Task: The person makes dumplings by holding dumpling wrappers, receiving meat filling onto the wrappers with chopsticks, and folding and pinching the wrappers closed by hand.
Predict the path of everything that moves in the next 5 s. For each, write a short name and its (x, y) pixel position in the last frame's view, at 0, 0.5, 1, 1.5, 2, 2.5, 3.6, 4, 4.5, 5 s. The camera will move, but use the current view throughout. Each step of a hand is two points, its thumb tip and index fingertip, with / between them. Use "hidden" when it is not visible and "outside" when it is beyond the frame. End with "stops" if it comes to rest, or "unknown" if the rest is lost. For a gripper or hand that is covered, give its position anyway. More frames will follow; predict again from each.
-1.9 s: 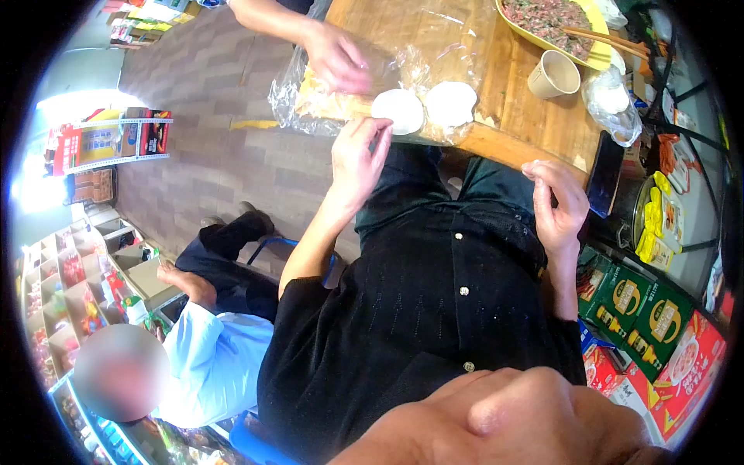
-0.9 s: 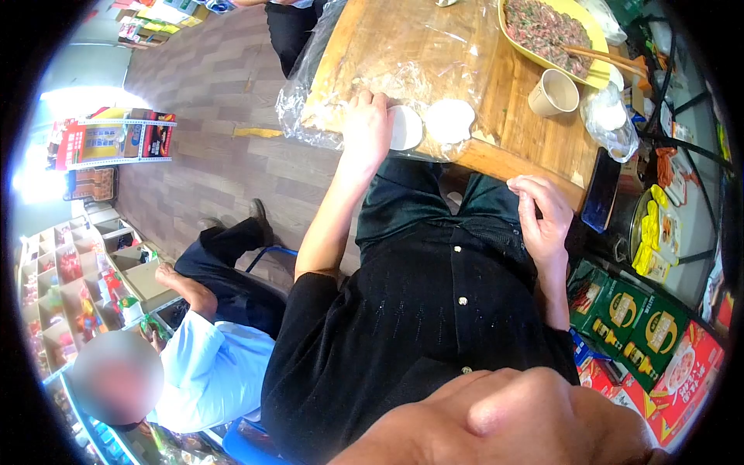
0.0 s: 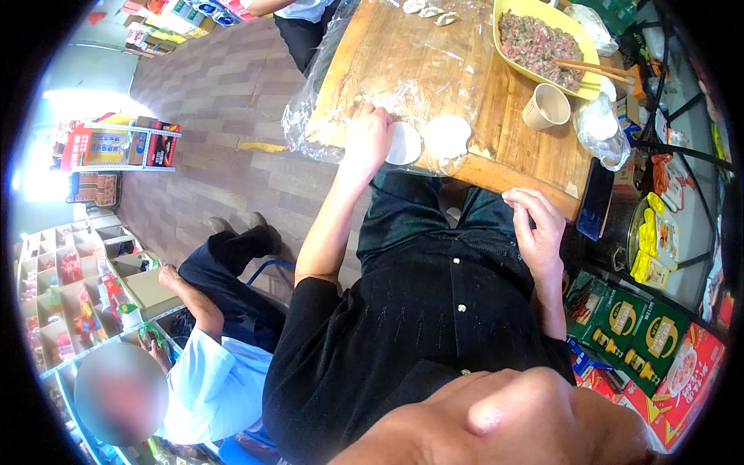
round white dumpling wrapper: (402, 143) (412, 141) (461, 191) (483, 192) (486, 200) (482, 197) (493, 183) (489, 178) (497, 148) (522, 126)
pair of wooden chopsticks: (595, 70) (595, 70) (595, 70) (595, 70) (593, 63) (612, 67) (593, 67) (591, 71) (596, 71) (599, 137)
left hand: (388, 125)/(386, 124) (396, 139)/(393, 135) (447, 165)/(451, 141) (485, 188)/(500, 170) (479, 194)/(506, 185) (473, 187)/(488, 183) (465, 170)/(491, 171) (461, 164)/(486, 166) (470, 132)/(494, 130) (479, 84)/(521, 108)
right hand: (517, 203)/(512, 196) (470, 172)/(465, 151) (455, 183)/(446, 170) (545, 136)/(545, 124) (587, 49)/(579, 47) (609, 59)/(603, 51) (591, 57)/(585, 48) (592, 60)/(584, 51) (604, 64)/(594, 55) (628, 136)/(619, 105)

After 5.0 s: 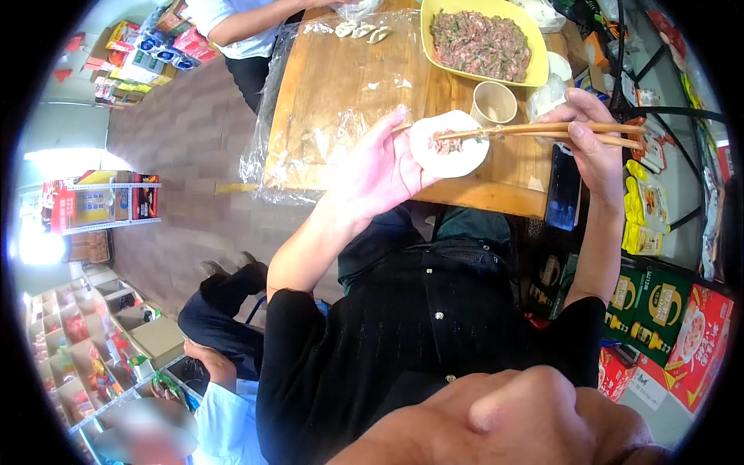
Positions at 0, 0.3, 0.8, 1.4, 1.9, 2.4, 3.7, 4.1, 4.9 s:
round white dumpling wrapper: (449, 144) (445, 167) (435, 166) (429, 165) (429, 164) (432, 163) (481, 246) (482, 241) (529, 226)
pair of wooden chopsticks: (541, 133) (550, 147) (529, 162) (521, 163) (513, 145) (547, 122) hidden (556, 61) (556, 61)
left hand: (396, 111)/(447, 123) (392, 133)/(442, 145) (386, 138)/(436, 145) (390, 144)/(431, 144) (376, 138)/(428, 142) (384, 137)/(432, 140) (477, 258)/(494, 207) (451, 220)/(463, 184) (510, 148)/(480, 122)
right hand: (573, 125)/(559, 91) (591, 139)/(575, 98) (574, 147)/(551, 135) (547, 155)/(529, 144) (555, 127)/(537, 119) (594, 115)/(576, 102) (517, 215)/(472, 214) (510, 221)/(471, 217) (563, 215)/(520, 193)

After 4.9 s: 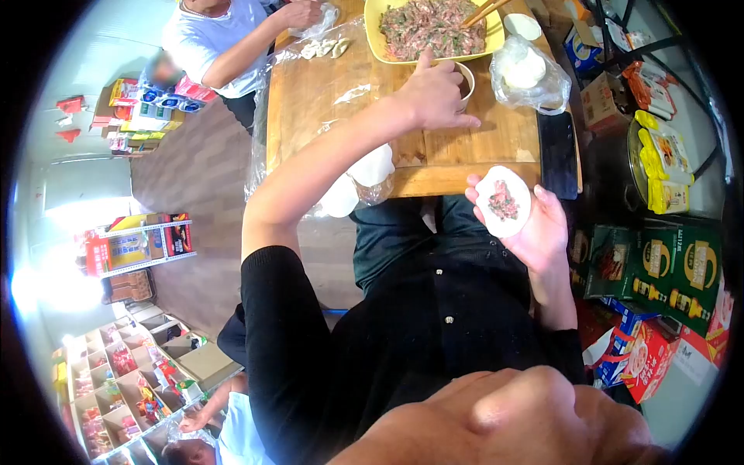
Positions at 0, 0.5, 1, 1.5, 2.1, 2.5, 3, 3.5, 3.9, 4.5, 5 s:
round white dumpling wrapper: (503, 201) (494, 191) (486, 187) (473, 193) (417, 173) (442, 166) (446, 171) (441, 180) (445, 181) (450, 186) (448, 192)
left hand: (476, 124)/(442, 106) (454, 166)/(480, 151) (428, 203)/(464, 188) (472, 204)/(456, 172) (468, 249)/(456, 188) (446, 258)/(446, 209) (425, 221)/(437, 205) (432, 211)/(441, 209) (441, 208)/(442, 204) (445, 187)/(441, 180) (447, 191)/(443, 171)
right hand: (539, 182)/(488, 168) (533, 171)/(489, 162) (524, 163)/(480, 156) (493, 154)/(450, 151) (459, 144)/(406, 160) (474, 135)/(420, 142) (484, 130)/(425, 142) (476, 144)/(428, 149) (477, 149)/(435, 152) (452, 196)/(435, 180) (451, 198)/(429, 185)

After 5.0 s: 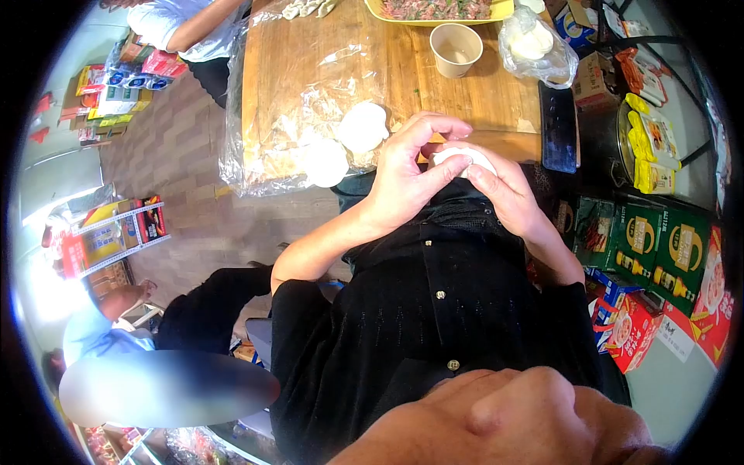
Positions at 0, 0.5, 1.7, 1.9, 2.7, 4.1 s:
round white dumpling wrapper: (465, 160) (469, 168) (444, 162) (441, 160) (418, 162) (402, 167)
left hand: (464, 159)/(461, 137) (455, 164)/(455, 156) (432, 164)/(428, 155) (429, 167)/(427, 156) (431, 173)/(425, 145) (418, 172)/(417, 163)
right hand: (471, 168)/(443, 151) (456, 177)/(444, 152) (458, 160)/(451, 147) (455, 160)/(451, 147) (430, 167)/(427, 149) (427, 165)/(431, 131)

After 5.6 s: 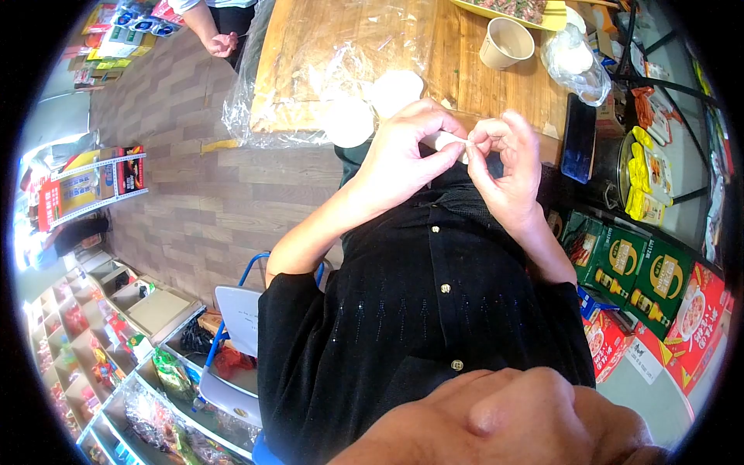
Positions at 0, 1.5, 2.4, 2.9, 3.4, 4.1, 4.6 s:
round white dumpling wrapper: (450, 142) (454, 140) (456, 148) (462, 151) (455, 148) (429, 145) (422, 95)
left hand: (461, 150)/(459, 138) (460, 139)/(455, 133) (452, 144)/(450, 140) (455, 145)/(450, 139) (450, 153)/(451, 136) (421, 149)/(417, 143) (407, 101)/(409, 90)
right hand: (467, 149)/(499, 108) (467, 153)/(505, 111) (463, 151)/(477, 132) (471, 147)/(486, 136) (466, 147)/(469, 141) (442, 158)/(438, 150) (442, 115)/(437, 76)

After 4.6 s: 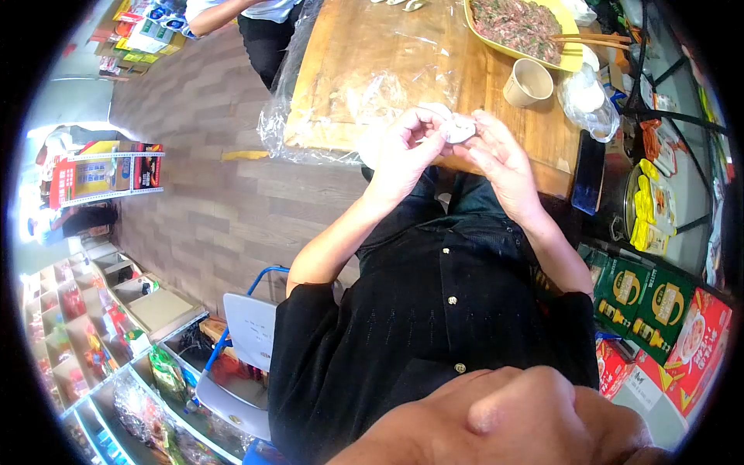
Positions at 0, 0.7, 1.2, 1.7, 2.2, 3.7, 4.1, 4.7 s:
round white dumpling wrapper: (457, 129) (457, 135) (461, 136) (466, 120) (413, 26) hidden hidden hidden
left hand: (444, 134)/(446, 124) (448, 139)/(452, 121) (456, 146)/(457, 122) (457, 122)/(467, 105) (411, 24)/(409, 21) (401, 23)/(396, 15) (410, 192)/(412, 186) (406, 196)/(409, 189)
right hand: (474, 148)/(471, 113) (469, 159)/(474, 117) (469, 157)/(477, 109) (469, 133)/(476, 86) (494, 130)/(501, 90) (518, 152)/(512, 119) (508, 180)/(501, 155) (424, 151)/(420, 135)

